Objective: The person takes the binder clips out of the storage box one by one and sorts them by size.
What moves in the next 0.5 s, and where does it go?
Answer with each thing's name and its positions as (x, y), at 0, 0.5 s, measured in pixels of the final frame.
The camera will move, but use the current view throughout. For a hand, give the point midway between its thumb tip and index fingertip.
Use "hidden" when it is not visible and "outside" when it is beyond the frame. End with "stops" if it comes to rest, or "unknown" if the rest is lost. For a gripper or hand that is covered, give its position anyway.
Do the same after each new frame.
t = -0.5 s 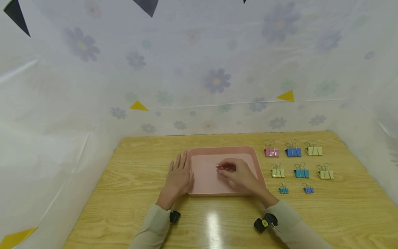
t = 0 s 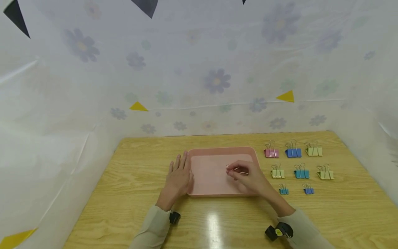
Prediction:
small pink binder clip: (228, 170) (242, 172)
right hand: (230, 172) (243, 173)

